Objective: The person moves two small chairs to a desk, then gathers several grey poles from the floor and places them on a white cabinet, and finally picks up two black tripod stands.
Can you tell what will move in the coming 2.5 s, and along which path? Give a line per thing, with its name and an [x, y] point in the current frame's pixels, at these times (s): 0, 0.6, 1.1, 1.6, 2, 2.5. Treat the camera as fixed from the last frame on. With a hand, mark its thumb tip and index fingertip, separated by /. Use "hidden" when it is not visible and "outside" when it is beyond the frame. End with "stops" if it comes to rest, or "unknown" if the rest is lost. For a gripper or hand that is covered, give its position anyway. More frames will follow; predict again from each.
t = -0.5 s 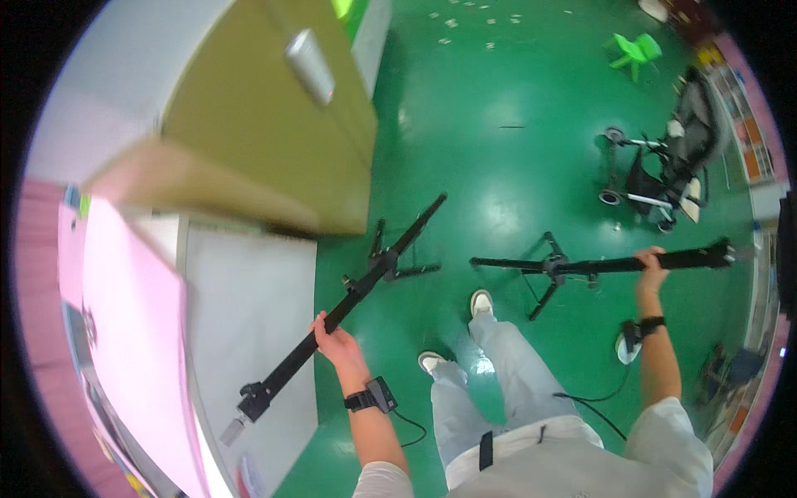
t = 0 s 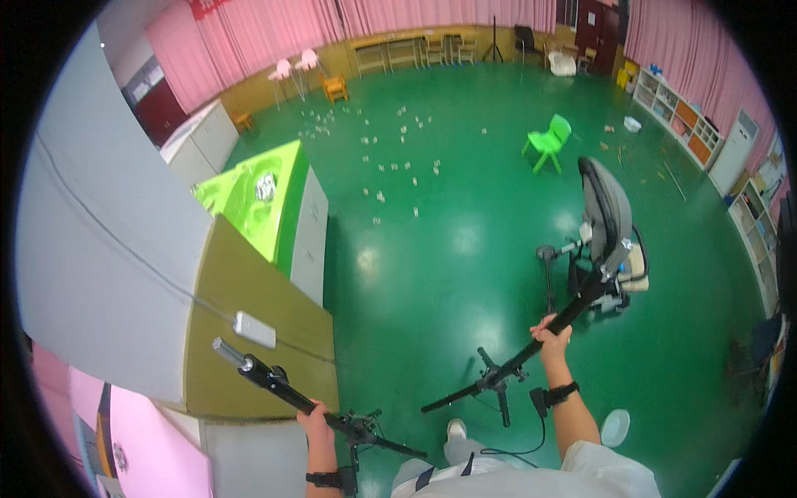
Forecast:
black tripod stand: [311, 408] [365, 200] [422, 98] [438, 65] [453, 50] [454, 39]
black tripod stand: [539, 342] [555, 164] [543, 103] [526, 61] [520, 45] [517, 40]
left hand: [323, 407]/[314, 402] [383, 207]/[376, 198] [433, 106]/[430, 99] [448, 71]/[446, 66] [460, 54]/[460, 51] [459, 44]/[459, 40]
right hand: [541, 330]/[545, 325] [554, 162]/[558, 158] [536, 103]/[539, 102] [520, 63]/[522, 61] [516, 46]/[518, 45] [514, 40]/[515, 40]

